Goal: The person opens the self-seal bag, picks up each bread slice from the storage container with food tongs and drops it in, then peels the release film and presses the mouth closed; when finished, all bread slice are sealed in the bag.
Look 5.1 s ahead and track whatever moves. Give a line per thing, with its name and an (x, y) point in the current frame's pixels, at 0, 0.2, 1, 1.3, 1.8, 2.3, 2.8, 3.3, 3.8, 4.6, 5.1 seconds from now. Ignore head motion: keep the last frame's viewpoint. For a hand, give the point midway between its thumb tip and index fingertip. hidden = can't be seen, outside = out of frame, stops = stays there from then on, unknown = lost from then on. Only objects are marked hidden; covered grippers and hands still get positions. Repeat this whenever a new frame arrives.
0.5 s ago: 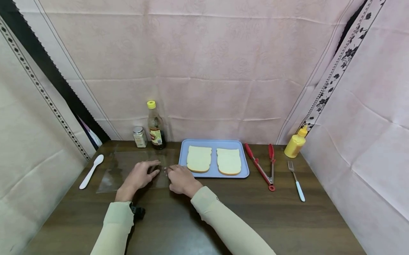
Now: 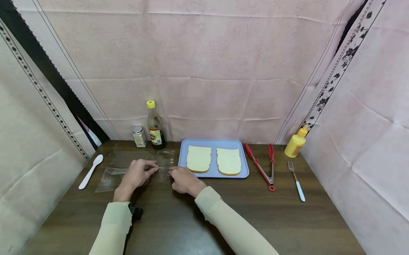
clear plastic self-seal bag: (134, 170) (135, 168) (137, 164) stops
red food tongs: (265, 167) (265, 167) (265, 167) (265, 167) (265, 166) (268, 164) (268, 167) (252, 172) (237, 181) (239, 176) (242, 173)
left hand: (156, 168) (153, 161) (152, 158) (153, 160) stops
right hand: (171, 177) (171, 176) (199, 164) (248, 159) (265, 162) (268, 165) (266, 171) (250, 175) (236, 185) (240, 178) (245, 174)

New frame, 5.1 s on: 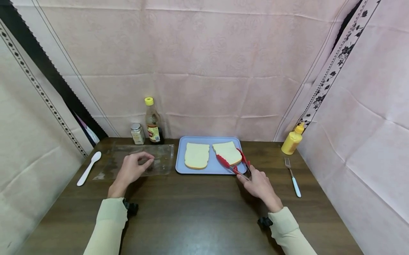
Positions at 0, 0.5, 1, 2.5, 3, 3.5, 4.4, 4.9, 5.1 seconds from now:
clear plastic self-seal bag: (135, 161) (135, 161) (135, 160) (138, 158) (137, 157) (139, 157) stops
red food tongs: (240, 170) (236, 164) (215, 163) (189, 169) (183, 166) (182, 165) (176, 166) (171, 165) (169, 165)
white bread slice: (228, 153) (221, 148) (194, 150) (163, 163) (160, 160) (160, 158) (156, 159) (152, 158) (149, 157)
right hand: (243, 170) (241, 165) (219, 166) (189, 170) (184, 167) (184, 166) (178, 165) (173, 165) (170, 165)

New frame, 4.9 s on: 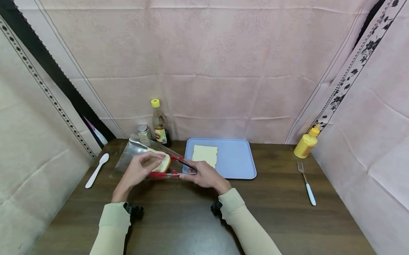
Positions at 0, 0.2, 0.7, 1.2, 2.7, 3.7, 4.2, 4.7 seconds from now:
clear plastic self-seal bag: (146, 157) (146, 158) (145, 160) (145, 163) stops
red food tongs: (178, 169) (175, 169) (171, 168) (171, 171) (199, 171) (232, 168) (227, 165) (228, 163)
white bread slice: (158, 161) (156, 160) (153, 160) (154, 164) (151, 169) stops
white bread slice: (204, 157) (204, 157) (204, 157) (204, 157) (204, 157) (204, 157) (213, 154) (209, 152)
right hand: (179, 168) (176, 169) (173, 167) (173, 170) (201, 173) (234, 171) (231, 169) (231, 165)

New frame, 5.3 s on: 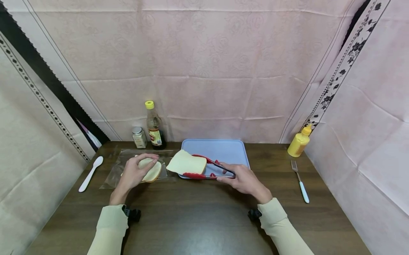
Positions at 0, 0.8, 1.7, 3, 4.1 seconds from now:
red food tongs: (212, 171) (204, 172) (200, 170) (175, 169) (169, 167)
white bread slice: (187, 163) (178, 166) (173, 165) (155, 165) (148, 161)
right hand: (216, 171) (209, 172) (203, 169) (177, 168) (171, 167)

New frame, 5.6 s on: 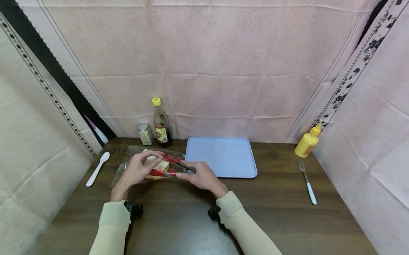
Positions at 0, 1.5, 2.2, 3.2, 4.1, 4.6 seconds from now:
red food tongs: (174, 168) (252, 162) (280, 163) (275, 168) stops
white bread slice: (153, 176) (153, 176) (153, 176) (153, 176) (153, 176) (141, 180)
white bread slice: (155, 163) (144, 162) stops
left hand: (161, 159) (159, 160) (158, 160) (159, 160) (174, 152) (175, 155)
right hand: (177, 168) (255, 163) (282, 161) (279, 157) (193, 162) (176, 153)

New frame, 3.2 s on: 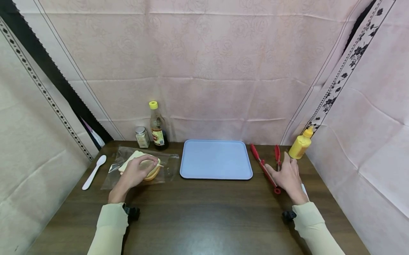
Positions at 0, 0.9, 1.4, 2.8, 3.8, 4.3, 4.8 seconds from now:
white bread slice: (148, 176) (148, 176) (140, 174) (135, 170) (149, 177) stops
thin clear release film strip: hidden hidden hidden (176, 158) (185, 176) (194, 186) (209, 190)
left hand: (156, 162) (171, 155) (172, 157) (172, 154) (169, 155) stops
right hand: (274, 158) (190, 164) (172, 155) (176, 159) (193, 175) (213, 190) (228, 193)

